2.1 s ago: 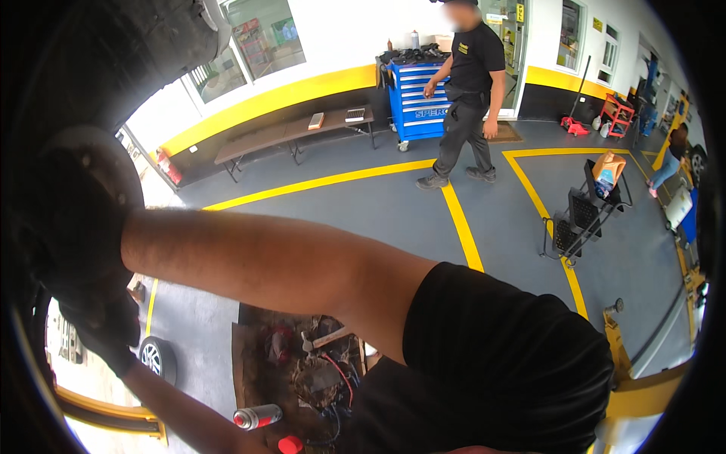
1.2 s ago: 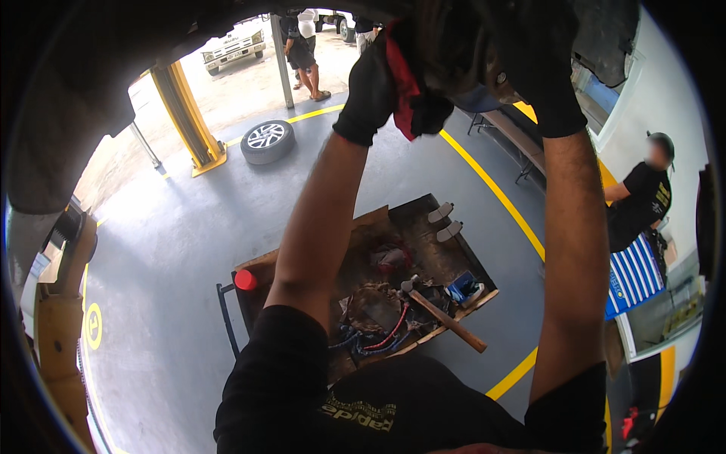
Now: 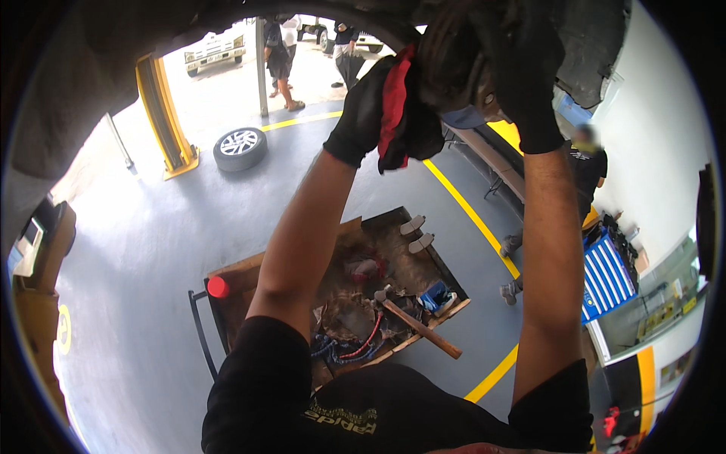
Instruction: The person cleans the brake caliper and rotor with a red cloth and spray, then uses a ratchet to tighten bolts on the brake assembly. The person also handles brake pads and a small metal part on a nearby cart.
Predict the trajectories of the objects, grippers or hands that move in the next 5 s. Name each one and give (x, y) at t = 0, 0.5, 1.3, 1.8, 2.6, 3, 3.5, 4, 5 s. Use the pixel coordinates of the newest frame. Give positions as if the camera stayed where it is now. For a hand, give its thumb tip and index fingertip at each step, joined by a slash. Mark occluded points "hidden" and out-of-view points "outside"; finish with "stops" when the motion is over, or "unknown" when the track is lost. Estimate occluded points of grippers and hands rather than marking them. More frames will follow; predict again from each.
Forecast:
red and black cloth: (406, 119) (395, 113) (383, 123) (387, 124) (391, 127) (380, 125) (389, 123) (402, 117) (404, 115)
left hand: (400, 88)/(404, 61) (412, 98)/(406, 59) (383, 76)/(391, 70) (366, 66)/(386, 62) (374, 70)/(383, 58) (382, 84)/(381, 58) (395, 90)/(388, 63) (388, 64)/(407, 57) (398, 72)/(410, 58)
right hand: (480, 28)/outside (467, 20)/outside (521, 2)/outside (524, 11)/outside (519, 7)/outside (505, 7)/outside (513, 11)/outside unknown

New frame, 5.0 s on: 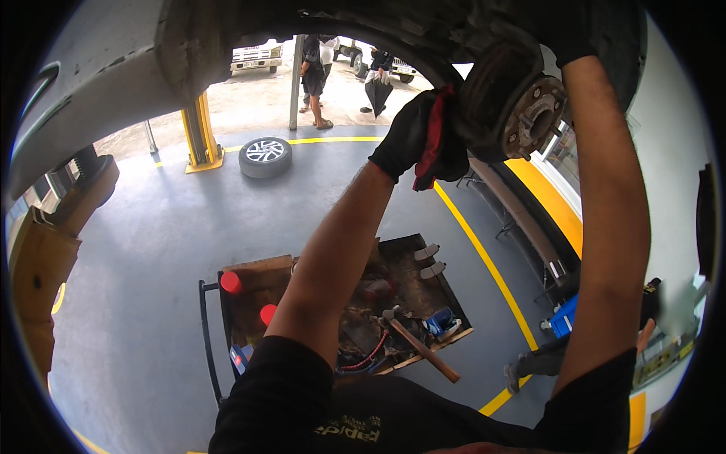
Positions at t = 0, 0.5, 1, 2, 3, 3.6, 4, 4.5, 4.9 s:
red and black cloth: (440, 145) (438, 143) (437, 145) (428, 85) (460, 74) (382, 81) (393, 98) (388, 93) (392, 117)
grey metal brake caliper: hidden hidden hidden hidden hidden hidden (429, 37) (408, 34) (410, 51)
left hand: (440, 106)/(451, 96) (431, 98)/(447, 94) (434, 105)/(448, 97) (430, 52)/(433, 37) (475, 29)/(472, 14) (368, 1)/outside (386, 30)/(391, 15) (362, 3)/(382, 5) (371, 30)/(390, 31)
right hand: outside outside outside outside outside (478, 4)/outside (520, 66)/outside (506, 83)/(515, 11) (507, 81)/(512, 7)

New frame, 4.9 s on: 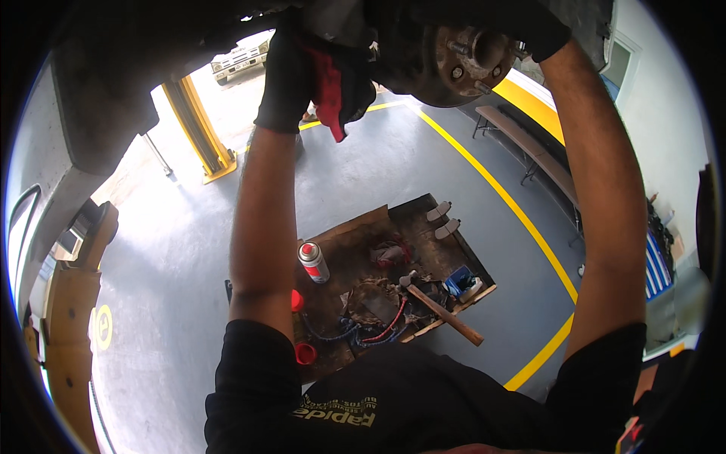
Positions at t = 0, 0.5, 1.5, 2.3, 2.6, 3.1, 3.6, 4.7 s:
red and black cloth: (339, 89) (353, 105) (363, 125) (341, 123) (332, 124) (361, 117) (349, 118) (370, 112)
grey metal brake caliper: (337, 20) (371, 21) (409, 27) (414, 29) (420, 29) stops
left hand: (286, 17)/(314, 9) (353, 54)/(353, 26) (371, 78)/(382, 62) (407, 86)/(403, 64) (404, 81)/(400, 59) (397, 76)/(387, 55) (408, 82)/(400, 59) (386, 73)/(384, 56)
right hand: (424, 13)/outside (428, 16)/outside outside (428, 9)/outside (422, 16)/outside (430, 12)/outside (432, 6)/outside (428, 5)/outside

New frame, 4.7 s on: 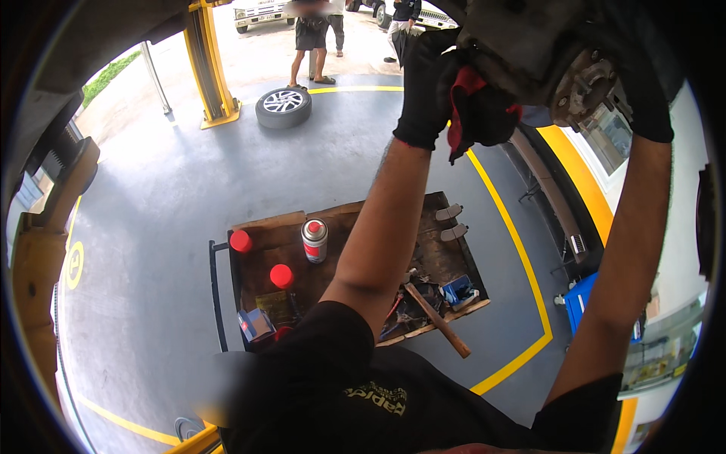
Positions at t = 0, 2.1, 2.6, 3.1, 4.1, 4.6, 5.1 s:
red and black cloth: (481, 111) (418, 302) (400, 328) (406, 322) stops
grey metal brake caliper: (516, 36) hidden (500, 52) (500, 52) (521, 39) (518, 47) (522, 51)
right hand: (573, 28)/outside (417, 303)/(415, 291) (389, 333)/(392, 318) (586, 163)/(618, 131) unknown

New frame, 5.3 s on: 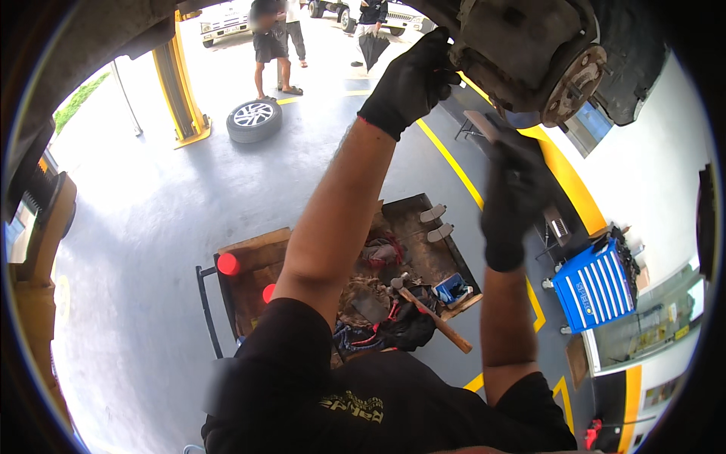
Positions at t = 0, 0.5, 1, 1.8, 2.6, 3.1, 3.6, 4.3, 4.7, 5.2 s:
grey metal brake caliper: (508, 43) (502, 46) (503, 52) (509, 56) (505, 58) (506, 56) (510, 50) (439, 5) outside (499, 56)
left hand: (441, 62)/(454, 44) (439, 70)/(458, 49) (434, 75)/(450, 56) (440, 79)/(456, 55) (439, 79)/(449, 55) (439, 72)/(452, 48) (439, 74)/(454, 50) (375, 62)/(384, 46) (382, 47)/(393, 46) (440, 78)/(450, 53)
right hand: (496, 142)/(510, 129) (444, 73)/(457, 65) (443, 71)/(455, 62) (450, 72)/(456, 59) (445, 70)/(453, 59) (444, 69)/(453, 59) (445, 70)/(451, 61) (405, 64)/(436, 53) (420, 58)/(456, 52) (438, 71)/(452, 63)

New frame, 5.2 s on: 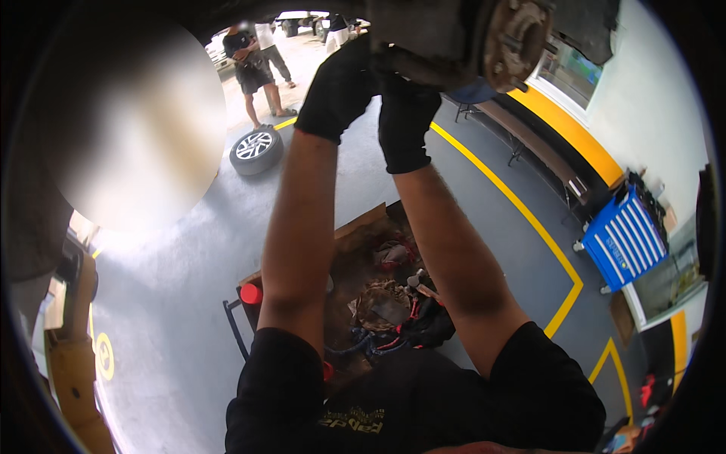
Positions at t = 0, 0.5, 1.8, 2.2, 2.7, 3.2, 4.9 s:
grey metal brake caliper: (417, 34) (416, 37) (430, 8) (430, 8) hidden hidden hidden
left hand: (383, 75)/(384, 46) (378, 66)/(380, 41) (372, 68)/(377, 51) (355, 63)/(351, 53) (480, 126)/(467, 99) (601, 286)/(598, 280) (645, 192)/(643, 192)
right hand: (373, 70)/(385, 56) (373, 67)/(386, 54) (381, 101)/(399, 83) (437, 293)/(434, 250) (570, 303)/(548, 307) (607, 290)/(613, 269) (661, 225)/(660, 223)

